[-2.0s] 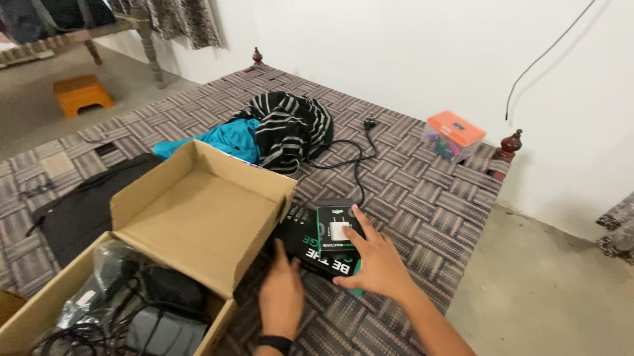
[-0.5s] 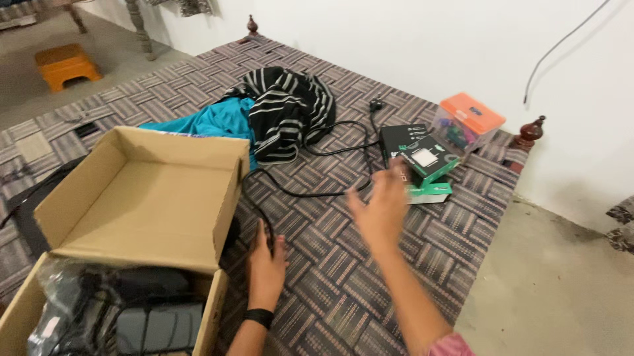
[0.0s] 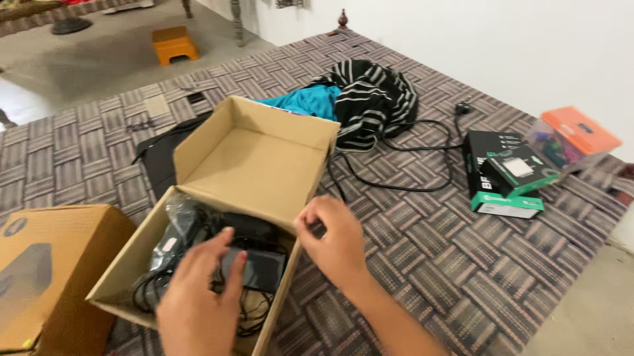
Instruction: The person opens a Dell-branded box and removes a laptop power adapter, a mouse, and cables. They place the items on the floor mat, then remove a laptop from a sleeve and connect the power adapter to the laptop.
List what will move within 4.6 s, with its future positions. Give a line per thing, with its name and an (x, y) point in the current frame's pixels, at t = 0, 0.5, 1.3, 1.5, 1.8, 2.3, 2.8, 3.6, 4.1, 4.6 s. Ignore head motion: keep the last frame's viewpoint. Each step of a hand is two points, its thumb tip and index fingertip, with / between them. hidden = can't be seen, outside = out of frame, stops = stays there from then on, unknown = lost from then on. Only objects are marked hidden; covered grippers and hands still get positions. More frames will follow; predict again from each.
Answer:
black laptop power adapter with cable: (252, 269) (232, 271) (239, 271) (243, 274) (237, 282) (244, 275) (216, 286) (259, 214) (222, 228) (216, 232)
left hand: (249, 257)/(229, 231) (196, 273)/(199, 254) (253, 295)/(218, 251) (242, 288)/(218, 242) (215, 262)/(202, 240) (229, 251)/(233, 230) (173, 253)/(169, 239) (257, 281)/(223, 232) (198, 260)/(215, 245) (214, 273)/(215, 248)
right hand: (296, 223)/(309, 219) (256, 286)/(251, 255) (256, 301)/(254, 256) (253, 303)/(253, 256) (255, 299)/(253, 253) (258, 294)/(256, 246) (255, 286)/(238, 267) (285, 228)/(286, 238) (254, 276)/(272, 257) (271, 269)/(294, 245)

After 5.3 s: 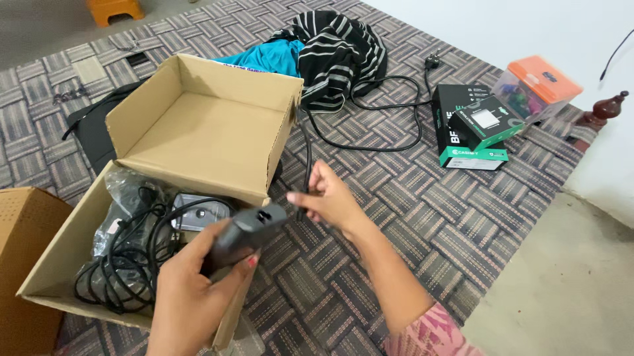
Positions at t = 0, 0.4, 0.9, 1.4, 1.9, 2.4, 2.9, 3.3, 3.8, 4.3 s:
black AC power cord: (394, 148) (389, 150) (388, 155) (391, 157) (394, 157) (404, 149) (412, 152) (412, 154) (414, 155) (413, 161)
black laptop power adapter with cable: (243, 237) (239, 238) (217, 236) (218, 241) (218, 238) (192, 212) (223, 220) (232, 231) (247, 235) (268, 228)
left hand: (254, 259)/(238, 221) (242, 257)/(236, 222) (220, 249)/(214, 216) (217, 254)/(218, 220) (213, 254)/(214, 217) (214, 229)/(180, 201) (233, 248)/(211, 184) (246, 259)/(230, 186) (263, 260)/(244, 194) (286, 254)/(256, 198)
right hand: (293, 195)/(314, 185) (293, 188)/(305, 174) (277, 208)/(294, 189) (278, 217)/(292, 197) (274, 213)/(293, 199) (278, 191)/(295, 179) (299, 161)/(310, 153) (295, 207)/(310, 193) (295, 216)/(308, 203) (304, 211)/(319, 200)

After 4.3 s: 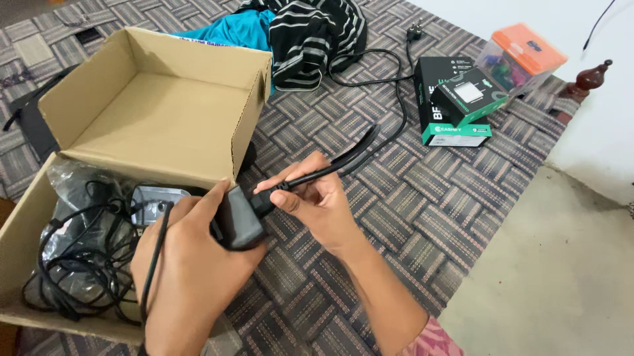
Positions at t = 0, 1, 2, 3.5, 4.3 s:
black laptop power adapter with cable: (238, 218) (341, 207) (365, 190) (369, 196) (368, 199)
left hand: (260, 245)/(223, 185) (369, 218)/(329, 208) (331, 212)/(332, 192) (348, 209)/(341, 206) (342, 217)/(336, 209)
right hand: (277, 197)/(293, 184) (404, 149)/(396, 157) (389, 168)/(401, 169) (364, 205)/(378, 199) (362, 208)/(378, 200)

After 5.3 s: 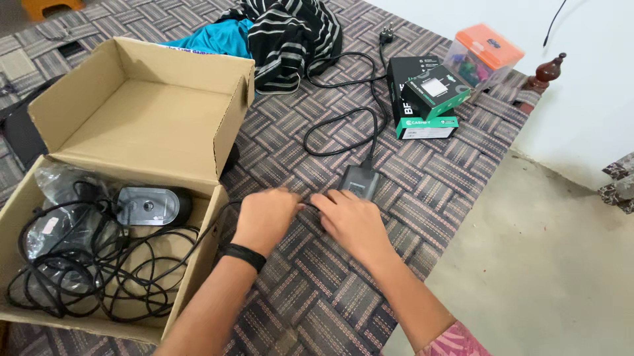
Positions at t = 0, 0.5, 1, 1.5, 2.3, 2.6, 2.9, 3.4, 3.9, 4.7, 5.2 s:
black laptop power adapter with cable: (359, 186) (354, 184) (342, 205) (341, 204) (345, 196) (340, 202) (342, 207) (344, 199) (344, 199) (346, 196) (344, 210)
left hand: (301, 205)/(289, 208) (249, 186)/(248, 181) (208, 184)/(208, 181) (192, 175)/(194, 168) (169, 180)/(159, 185) (173, 170)/(169, 171) (194, 166)/(186, 166) (181, 162)/(204, 162) (234, 156)/(235, 171) (160, 160)/(168, 175) (185, 139)/(194, 149)
right hand: (322, 218)/(317, 202) (276, 203)/(286, 175) (300, 135)/(304, 115) (296, 111)/(296, 99) (354, 75)/(347, 55) (309, 126)/(292, 86) (259, 135)/(251, 109) (366, 31)/outside (323, 82)/(312, 64) (343, 71)/(343, 51) (237, 139)/(238, 134)

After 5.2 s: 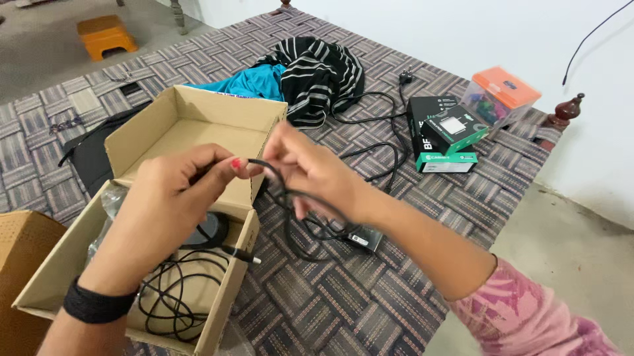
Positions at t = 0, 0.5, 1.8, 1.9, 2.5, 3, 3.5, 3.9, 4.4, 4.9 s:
black laptop power adapter with cable: (367, 235) (366, 224) (367, 152) (366, 151) (365, 158) (361, 163) stops
black wired mouse: (206, 230) (206, 230) (206, 230) (206, 230) (206, 230) (206, 230) (175, 245) (171, 252) (166, 247) (266, 161)
left hand: (233, 166)/(238, 175) (277, 207)/(295, 197) (309, 213)/(309, 197) (303, 205)/(303, 185) (259, 199)/(250, 173) (119, 275)/(118, 255) (130, 283)/(122, 268) (151, 281)/(107, 249) (151, 283)/(127, 251) (73, 293)/(69, 289)
right hand: (275, 168)/(275, 163) (356, 169)/(368, 163) (378, 170)/(393, 154) (380, 169)/(396, 156) (322, 225)/(343, 202) (301, 205)/(320, 190) (194, 270)/(166, 232) (176, 246)/(197, 234) (186, 245)/(208, 222) (276, 173)/(274, 166)

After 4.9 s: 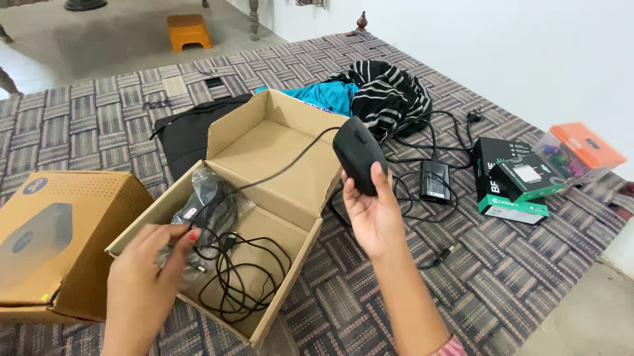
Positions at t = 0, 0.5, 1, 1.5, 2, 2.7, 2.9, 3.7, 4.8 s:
black wired mouse: (361, 156) (260, 215) (266, 215) (284, 201) (313, 180) (407, 202) (410, 211) stops
left hand: (194, 234)/(189, 231) (240, 249)/(235, 243) (237, 248)/(235, 225) (234, 247)/(242, 254) (207, 212)/(160, 177) (369, 244)/(367, 245) (368, 248)/(369, 250) (358, 232)/(347, 240) (355, 230)/(342, 235)
right hand: (368, 169)/(361, 163) (278, 226)/(267, 204) (284, 222)/(262, 205) (296, 211)/(277, 203) (324, 195)/(319, 176) (423, 191)/(436, 201) (413, 202)/(432, 210) (380, 230)/(389, 225) (372, 229)/(380, 230)

